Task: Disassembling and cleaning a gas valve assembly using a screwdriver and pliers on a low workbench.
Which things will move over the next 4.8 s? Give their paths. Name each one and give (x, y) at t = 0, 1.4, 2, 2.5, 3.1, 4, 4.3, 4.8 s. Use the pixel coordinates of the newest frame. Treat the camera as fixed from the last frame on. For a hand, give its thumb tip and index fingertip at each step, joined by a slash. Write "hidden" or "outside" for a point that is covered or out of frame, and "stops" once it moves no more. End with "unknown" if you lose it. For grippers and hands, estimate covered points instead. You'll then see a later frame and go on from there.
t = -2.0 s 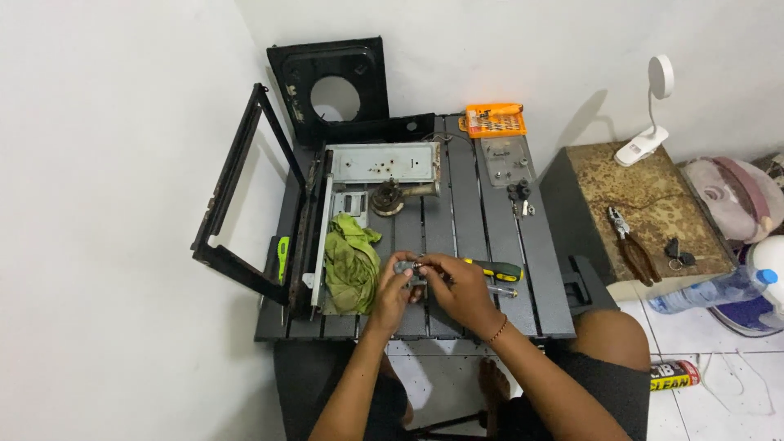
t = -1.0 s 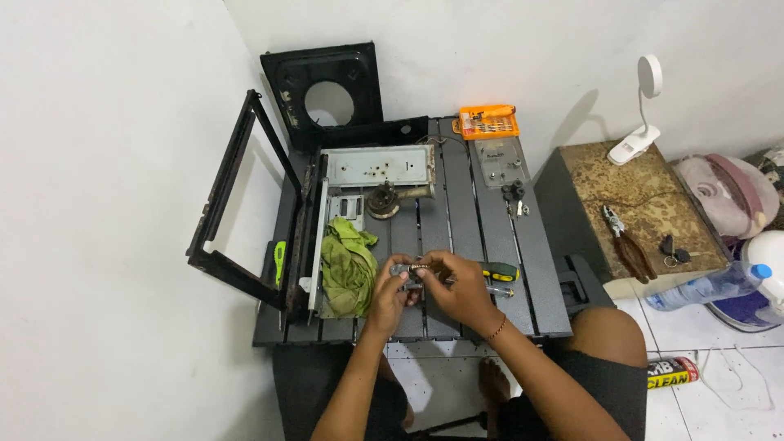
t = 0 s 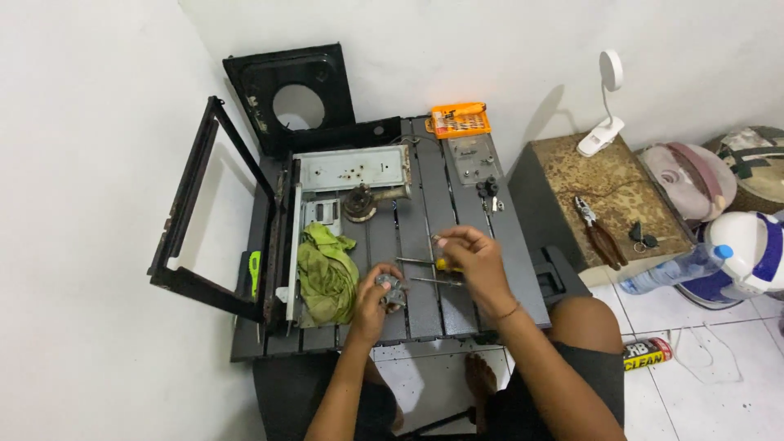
gray metal gas valve body: (391, 292) (380, 290) (384, 292) (391, 275) (397, 279) (405, 290) (403, 292) (395, 286)
left hand: (387, 282)/(398, 274) (369, 286)/(390, 274) (389, 300)/(394, 275) (390, 282)/(389, 270) (382, 272)/(388, 297) (388, 280)/(397, 307) (387, 280)/(391, 310) (377, 285)/(394, 275)
right hand: (442, 244)/(443, 236) (501, 169)/(493, 162) (397, 303)/(389, 289) (412, 286)/(406, 275) (409, 288)/(406, 278) (415, 285)/(414, 278) (416, 286)/(413, 280) (408, 300)/(403, 292)

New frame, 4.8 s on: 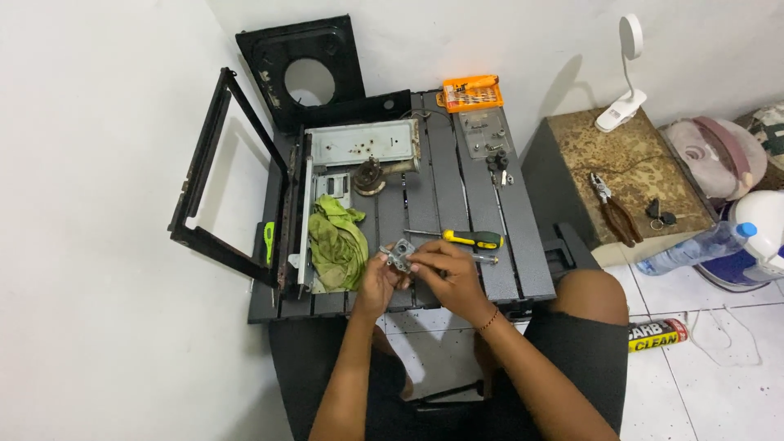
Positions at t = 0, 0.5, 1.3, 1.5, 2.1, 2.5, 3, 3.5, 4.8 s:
thin clear tester screwdriver: (483, 258) (483, 258) (483, 258) (483, 258) (483, 258) (483, 258) (447, 251) (391, 210) (255, 240)
left hand: (384, 254)/(401, 245) (397, 258)/(395, 237) (407, 262)/(395, 231) (404, 258)/(396, 231) (415, 266)/(404, 240) (377, 247)/(382, 230) (402, 252)/(408, 249) (401, 255)/(407, 251) (403, 255)/(403, 238)
right hand: (412, 265)/(407, 257) (421, 257)/(417, 245) (420, 255)/(417, 241) (415, 264)/(420, 236) (411, 268)/(418, 242) (466, 248)/(461, 240) (466, 264)/(463, 257) (401, 229)/(404, 221) (392, 177)/(404, 183)

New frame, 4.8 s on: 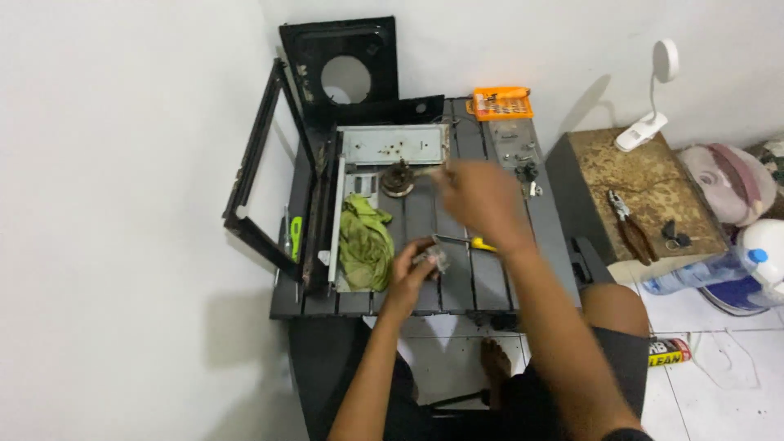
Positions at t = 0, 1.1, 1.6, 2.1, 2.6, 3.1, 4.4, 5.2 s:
gray metal gas valve body: (434, 258) (401, 238) (420, 240) (420, 248) (424, 249) (428, 250) (431, 253) (433, 254)
yellow and green screwdriver: (481, 244) (523, 228) (513, 238) (484, 265) (483, 269) (488, 273) (498, 275) (497, 272)
left hand: (434, 259)/(433, 242) (385, 236)/(397, 222) (418, 238)/(417, 223) (416, 244)/(418, 229) (425, 250)/(429, 232) (433, 248)/(434, 241) (446, 259)/(440, 248) (448, 261)/(441, 251)
right hand: (441, 180)/(451, 188) (534, 238)/(528, 223) (529, 244)/(516, 231) (493, 272)/(481, 257) (492, 276)/(479, 262) (497, 278)/(483, 264) (503, 271)/(501, 286) (506, 271)/(510, 282)

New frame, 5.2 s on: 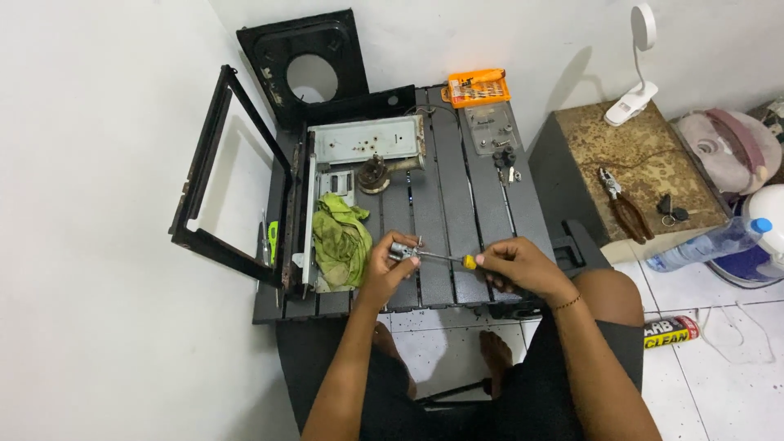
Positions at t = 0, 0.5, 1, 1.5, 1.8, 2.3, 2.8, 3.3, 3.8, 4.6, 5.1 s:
right hand: (480, 262)/(484, 273) (479, 262)/(481, 274) (476, 274)/(479, 274) (470, 276)/(471, 270) (472, 275)/(474, 276) (466, 284)/(472, 261) (469, 266)/(468, 249) (424, 258)/(423, 252) stops

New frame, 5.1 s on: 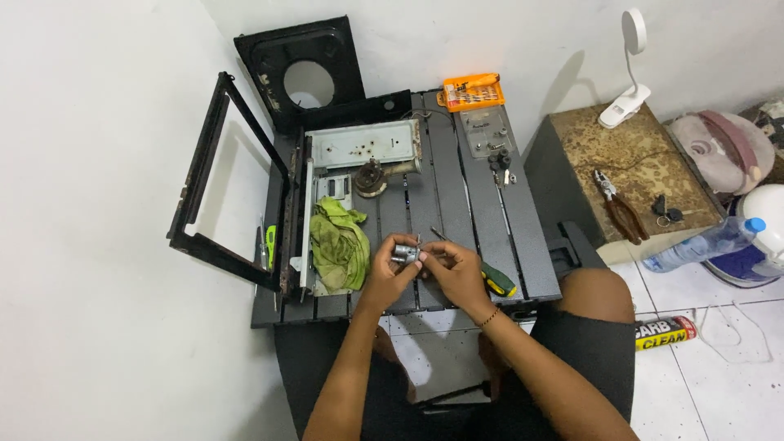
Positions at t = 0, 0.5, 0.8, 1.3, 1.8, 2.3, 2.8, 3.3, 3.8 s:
gray metal gas valve body: (405, 254) (406, 253) (404, 251) (403, 250) (402, 248) (404, 249) (402, 248) (390, 242) (387, 243)
yellow and green screwdriver: (486, 271) (486, 271) (486, 271) (486, 271) (486, 271) (486, 271) (486, 271) (466, 254) (451, 253)
left hand: (422, 264)/(416, 246) (423, 264)/(417, 246) (420, 260)/(414, 243) (420, 261)/(414, 243) (418, 260)/(413, 243) (421, 261)/(415, 244) (418, 260)/(411, 245) (390, 244)/(390, 229) (385, 242)/(385, 227)
right hand: (418, 257)/(421, 250) (423, 255)/(421, 254) (426, 263)/(430, 261) (437, 253)/(433, 247) (472, 202)/(472, 199) (483, 130)/(473, 127) (495, 124)/(488, 123) (465, 267)/(477, 254) (449, 262)/(448, 249)

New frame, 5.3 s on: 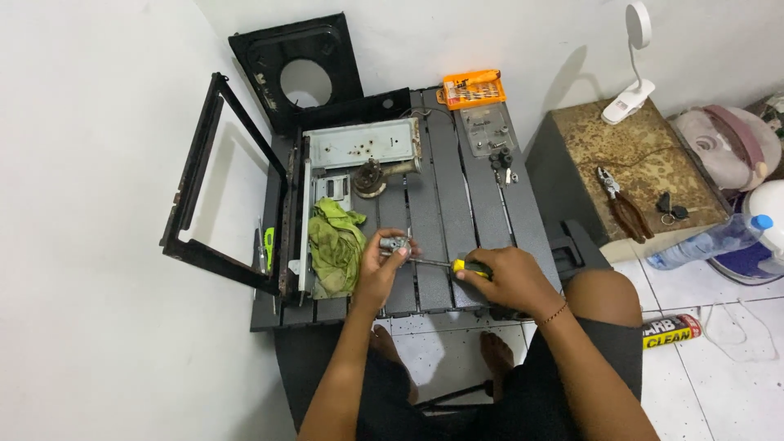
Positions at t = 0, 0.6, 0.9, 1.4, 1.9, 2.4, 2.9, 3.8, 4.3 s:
right hand: (464, 275)/(469, 265) (464, 275)/(465, 259) (467, 271)/(471, 262) (467, 281)/(472, 260) (463, 271)/(464, 268) (466, 273)/(466, 266) (467, 275)/(467, 261) (417, 265)/(415, 262) (417, 265)/(417, 257)

